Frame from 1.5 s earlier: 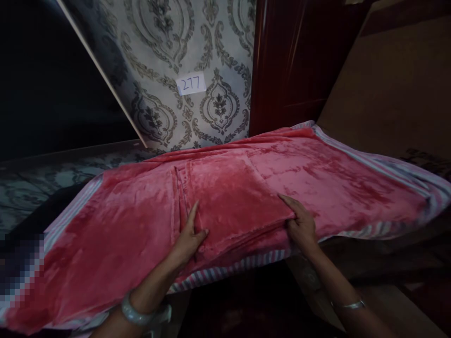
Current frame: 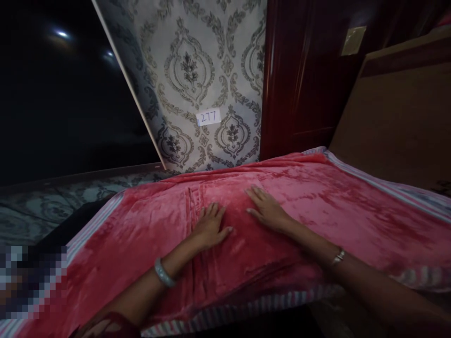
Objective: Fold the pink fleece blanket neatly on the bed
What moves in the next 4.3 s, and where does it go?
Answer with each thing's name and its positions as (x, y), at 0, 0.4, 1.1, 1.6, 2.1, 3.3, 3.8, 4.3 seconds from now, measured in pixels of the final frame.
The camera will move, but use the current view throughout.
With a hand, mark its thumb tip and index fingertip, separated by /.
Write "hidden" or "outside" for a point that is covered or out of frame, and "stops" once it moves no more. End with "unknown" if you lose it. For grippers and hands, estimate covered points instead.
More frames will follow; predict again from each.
left hand: (231, 229)/(225, 208) (241, 236)/(235, 213) (240, 235)/(235, 213) (229, 211)/(229, 202) (223, 197)/(214, 189) (224, 197)/(216, 188) (236, 236)/(229, 213) (235, 254)/(233, 229)
right hand: (248, 210)/(246, 192) (259, 208)/(258, 196) (258, 208)/(258, 196) (252, 196)/(253, 187) (238, 187)/(241, 180) (255, 233)/(251, 214) stops

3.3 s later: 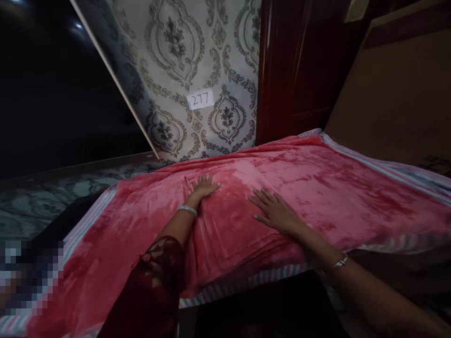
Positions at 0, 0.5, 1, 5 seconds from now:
left hand: (220, 184)/(212, 176) (234, 220)/(226, 199) (233, 237)/(230, 214) (214, 228)/(215, 224)
right hand: (252, 216)/(248, 198) (251, 217)/(247, 200) (252, 217)/(248, 200) (261, 175)/(261, 170)

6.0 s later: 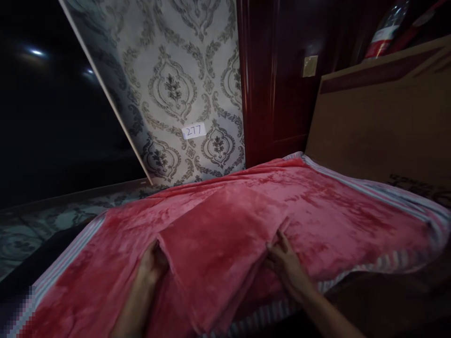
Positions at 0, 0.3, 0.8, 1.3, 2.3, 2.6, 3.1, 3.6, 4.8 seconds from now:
folded pink fleece blanket: (222, 244) (223, 247) (214, 232) (211, 243) (221, 247) (213, 244) (213, 244) (211, 245) (213, 240)
left hand: (166, 233)/(169, 232) (182, 259)/(187, 256) unknown
right hand: (266, 239)/(274, 223) (284, 209)/(278, 207) (275, 210)/(274, 204) (276, 237)/(273, 228) (291, 240)/(287, 237) (286, 241)/(289, 248) (281, 242)/(287, 248) (289, 235)/(293, 245) (241, 187)/(240, 173)

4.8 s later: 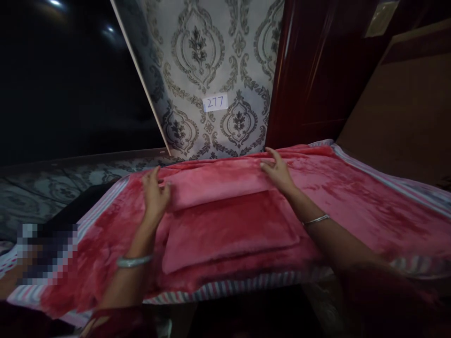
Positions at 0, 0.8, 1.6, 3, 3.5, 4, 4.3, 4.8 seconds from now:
left hand: (171, 183)/(168, 171) (173, 236)/(170, 235) (171, 251)/(174, 250) (175, 223)/(169, 233) unknown
right hand: (258, 166)/(259, 152) (286, 214)/(282, 209) (294, 228)/(290, 229) (272, 199)/(274, 205) (294, 220)/(291, 230) (292, 230)/(291, 233) (287, 224)/(289, 232) (278, 215)/(272, 208)

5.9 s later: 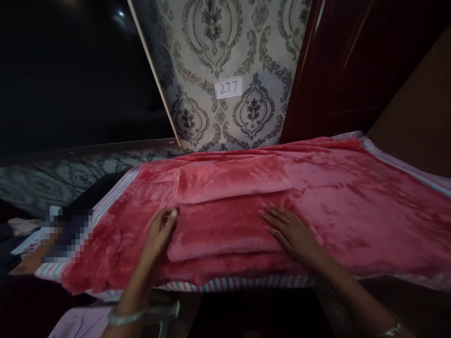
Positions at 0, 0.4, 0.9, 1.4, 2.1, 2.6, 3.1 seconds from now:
left hand: (178, 214)/(178, 215) (186, 247)/(190, 232) (222, 171)/(222, 163) (230, 166)/(229, 162) (223, 230)/(235, 217) (172, 236)/(176, 216) (180, 231)/(172, 211)
right hand: (271, 229)/(260, 215) (304, 235)/(293, 221) (307, 223)/(299, 215) (307, 221)/(298, 214) (316, 223)/(308, 212) (304, 220)/(301, 219) (308, 208)/(306, 215)

